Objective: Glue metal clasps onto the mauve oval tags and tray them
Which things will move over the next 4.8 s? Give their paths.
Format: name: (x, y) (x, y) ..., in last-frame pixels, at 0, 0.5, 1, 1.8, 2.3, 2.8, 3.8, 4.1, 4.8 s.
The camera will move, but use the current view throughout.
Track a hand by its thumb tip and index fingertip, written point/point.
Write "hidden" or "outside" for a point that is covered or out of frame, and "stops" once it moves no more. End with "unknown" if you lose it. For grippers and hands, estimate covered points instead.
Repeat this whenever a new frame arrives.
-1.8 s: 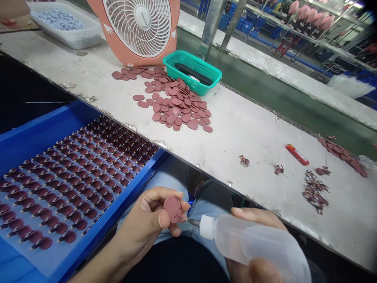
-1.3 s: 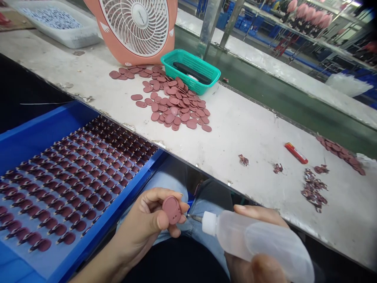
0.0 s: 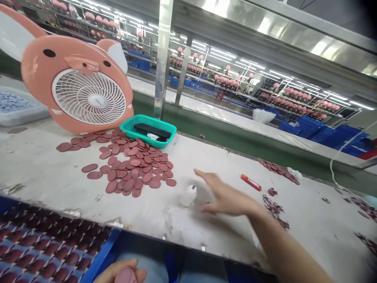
metal clasp with mauve strap: (201, 136) (209, 138) (208, 204) hidden hidden hidden hidden hidden hidden
right hand: (199, 205)/(194, 175) (209, 135)/(210, 136) (220, 197)/(219, 190) outside outside outside outside outside outside

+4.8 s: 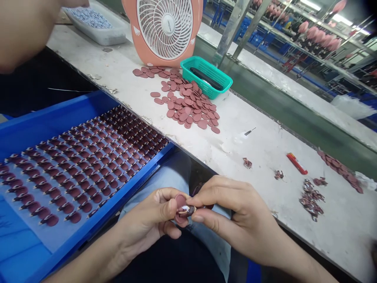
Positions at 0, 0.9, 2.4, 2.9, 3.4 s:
mauve oval tag: (181, 208) (179, 198) (49, 235) hidden hidden
metal clasp with mauve strap: (186, 210) (184, 197) (40, 241) hidden hidden
metal clasp with mauve strap: hidden hidden (235, 92) (256, 103) (265, 107)
left hand: (181, 200)/(185, 207) (173, 189)/(185, 196) (56, 226)/(44, 239) unknown
right hand: (194, 217)/(186, 211) (191, 202)/(186, 198) (192, 190)/(188, 192) (222, 174)/(219, 170) (262, 108)/(267, 106)

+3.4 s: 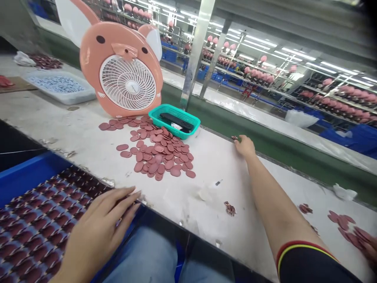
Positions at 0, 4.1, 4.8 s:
translucent glue bottle: (207, 191) (232, 282) outside
metal clasp with mauve strap: (235, 138) (226, 171) (226, 171)
mauve oval tag: hidden (154, 278) outside
left hand: (140, 206)/(144, 192) (155, 274)/(159, 248) outside/(173, 281)
right hand: (233, 140)/(237, 137) outside/(230, 271) outside

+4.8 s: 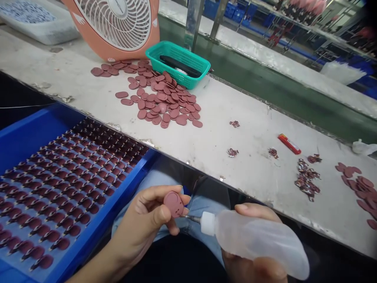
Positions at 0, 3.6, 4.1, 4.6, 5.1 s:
translucent glue bottle: (256, 240) (209, 129) stops
mauve oval tag: (173, 204) hidden (149, 197) (140, 219) (145, 214)
metal clasp with mauve strap: hidden (273, 97) (251, 132) (147, 216) (152, 210)
right hand: (280, 263)/(242, 211) (273, 86)/(274, 86) (254, 131)/(250, 120) (153, 224)/(140, 216) (151, 223)/(143, 217)

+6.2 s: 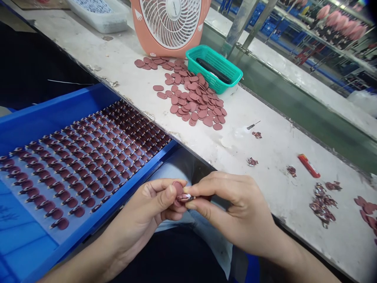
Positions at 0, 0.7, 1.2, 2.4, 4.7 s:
mauve oval tag: (178, 193) (166, 201) (165, 197) (160, 198) hidden
metal clasp with mauve strap: (185, 197) (175, 225) (172, 202) (164, 205) hidden
left hand: (181, 185)/(186, 188) (175, 219)/(182, 196) (171, 190)/(179, 194) (173, 190)/(179, 191) (151, 152)/(152, 144)
right hand: (189, 201)/(183, 200) (189, 223)/(177, 222) (182, 219)/(180, 190) (179, 206)/(172, 200) (235, 145)/(252, 132)

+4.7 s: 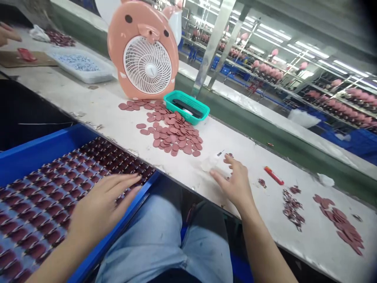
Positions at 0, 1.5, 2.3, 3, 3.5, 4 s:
translucent glue bottle: (210, 163) (216, 211) (250, 256) (245, 250) (241, 244) (238, 237)
left hand: (137, 191)/(138, 181) (178, 212)/(177, 210) (182, 217)/(179, 207) (177, 218)/(179, 208) stops
right hand: (213, 170)/(224, 157) (209, 220)/(210, 201) (235, 271)/(228, 227) unknown

